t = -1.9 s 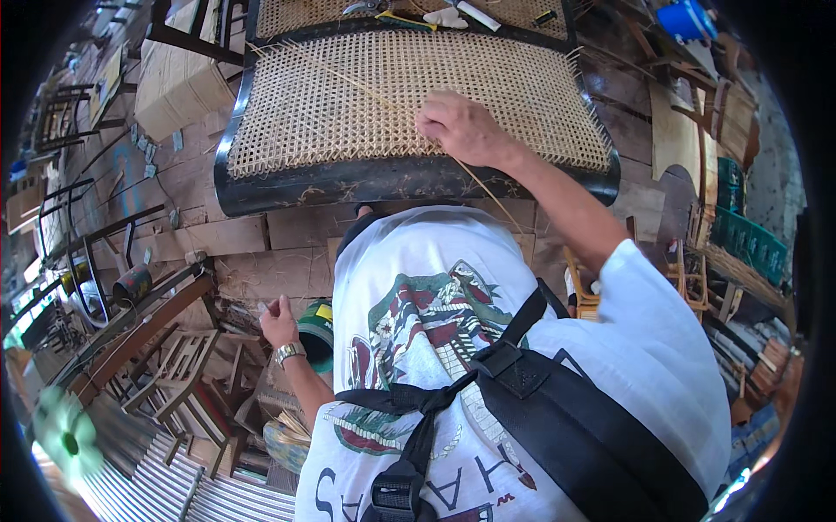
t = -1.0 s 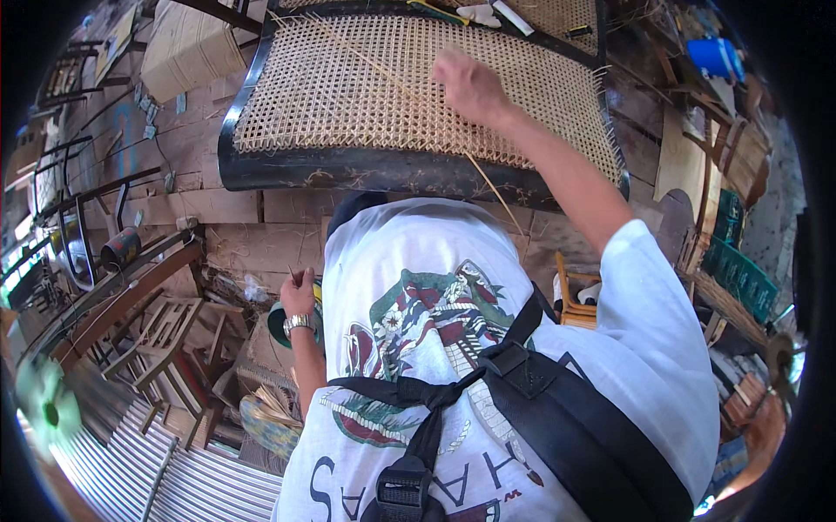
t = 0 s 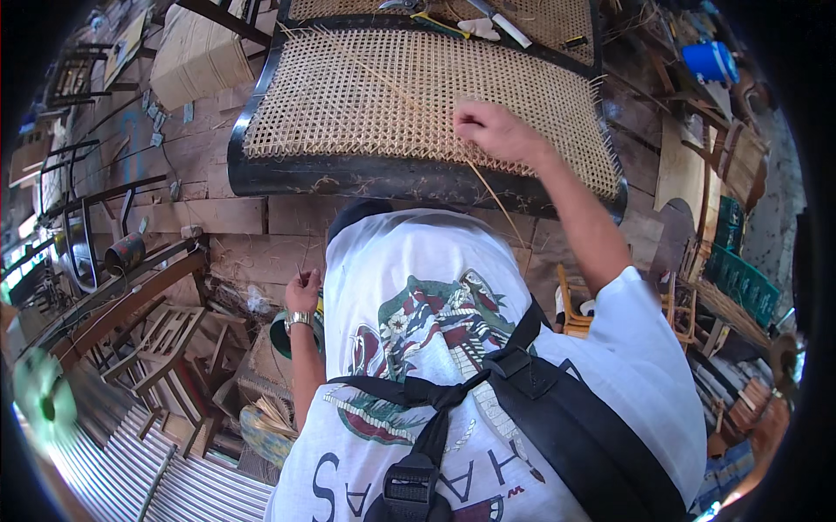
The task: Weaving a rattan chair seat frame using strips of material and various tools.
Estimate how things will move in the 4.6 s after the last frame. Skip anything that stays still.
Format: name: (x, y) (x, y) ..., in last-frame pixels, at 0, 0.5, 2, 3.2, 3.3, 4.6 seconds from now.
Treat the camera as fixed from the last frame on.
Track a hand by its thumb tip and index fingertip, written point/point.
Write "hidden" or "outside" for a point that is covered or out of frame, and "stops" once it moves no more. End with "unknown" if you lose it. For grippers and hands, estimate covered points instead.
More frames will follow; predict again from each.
long thin rattan strip: (423, 112) (394, 87) (437, 123) (430, 115) (427, 115) (426, 123)
small pointed metal weaving tool: (299, 271) (286, 227) (412, 116) (424, 113) (423, 111) hidden
left hand: (316, 270)/(314, 274) (286, 232)/(290, 242) (411, 111)/(391, 111) (423, 118)/(396, 119) (421, 117)/(394, 118) (408, 111)/(391, 115)
right hand: (454, 129)/(465, 132) (404, 100)/(411, 95) (459, 123)/(465, 124) (435, 118)/(444, 119) stops

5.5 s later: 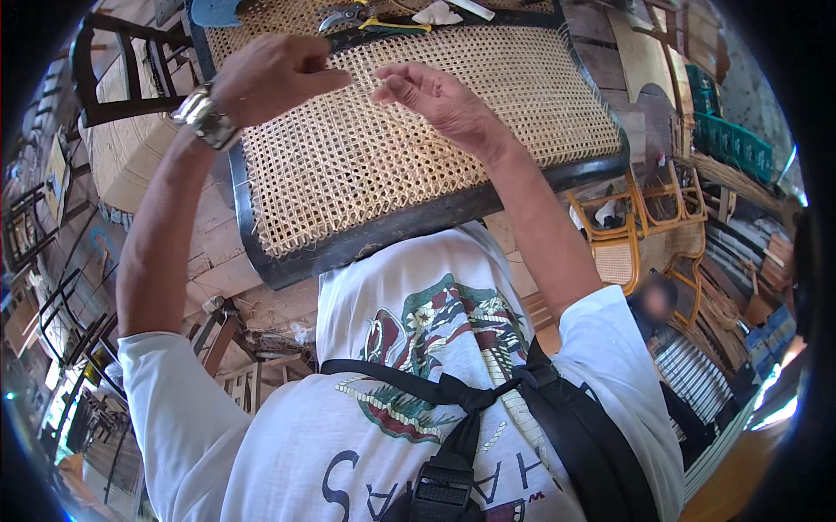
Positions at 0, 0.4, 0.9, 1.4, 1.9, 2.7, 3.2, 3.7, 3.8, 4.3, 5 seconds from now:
long thin rattan strip: (368, 89) (402, 126) (410, 133) (402, 128) (389, 140) (423, 132) (424, 133) (423, 133) (425, 129) (408, 130) (420, 141)
small pointed metal weaving tool: hidden (384, 127) (349, 108) (313, 89) (276, 73) (387, 104) (385, 108) (367, 109) (367, 107) (367, 110) (341, 92)
left hand: (337, 79)/(300, 82) (381, 123)/(365, 128) (387, 128)/(371, 133) (393, 125)/(365, 136) (298, 91)/(266, 104) (383, 120)/(364, 117) (376, 126)/(362, 121) (382, 126)/(356, 126) (382, 126)/(356, 128) (385, 126)/(355, 133) (352, 115)/(320, 118)
right hand: (395, 87)/(388, 91) (417, 121)/(428, 121) (415, 125)/(427, 125) (410, 131)/(415, 130) (460, 148)/(443, 173) (457, 149)/(447, 140) (450, 153)/(442, 143) (461, 144)/(463, 141) (477, 127)/(480, 126) (444, 120)/(437, 123) (444, 149)/(465, 158)

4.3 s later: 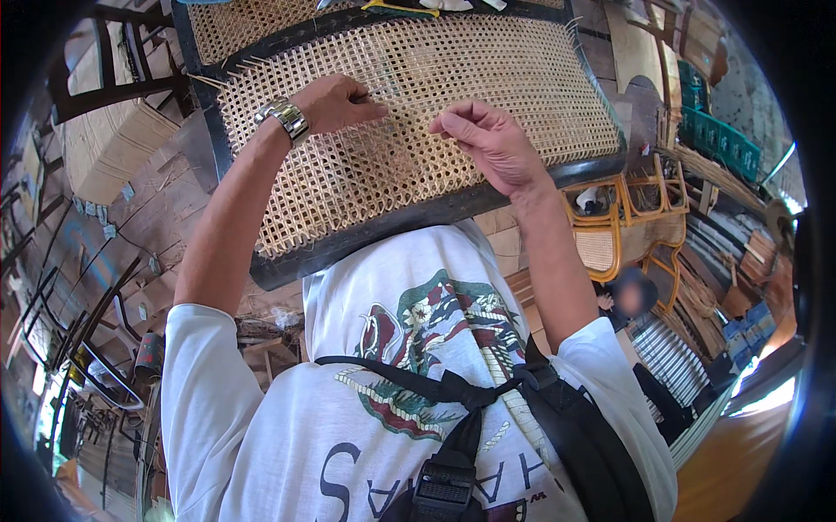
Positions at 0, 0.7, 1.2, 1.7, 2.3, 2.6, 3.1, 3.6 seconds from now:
long thin rattan strip: (418, 124) (423, 133) (422, 134) (422, 135) (420, 131) (421, 130) (421, 124) (401, 134)
small pointed metal weaving tool: (367, 97) (340, 76) (394, 106) (390, 105) (246, 59) (236, 51) (441, 182) (390, 213)
left hand: (386, 114)/(353, 119) (351, 101)/(315, 103) (383, 113)/(375, 107) (398, 119)/(371, 114) (244, 85)/(228, 72) (231, 74)/(224, 56) (438, 210)/(448, 152) (401, 234)/(383, 185)
right hand: (456, 115)/(447, 117) (448, 142)/(468, 152) (435, 144)/(442, 138) (434, 143)/(443, 140) (484, 158)/(498, 144) (537, 184)/(526, 190) (529, 187)/(519, 205) (544, 225)/(546, 229)

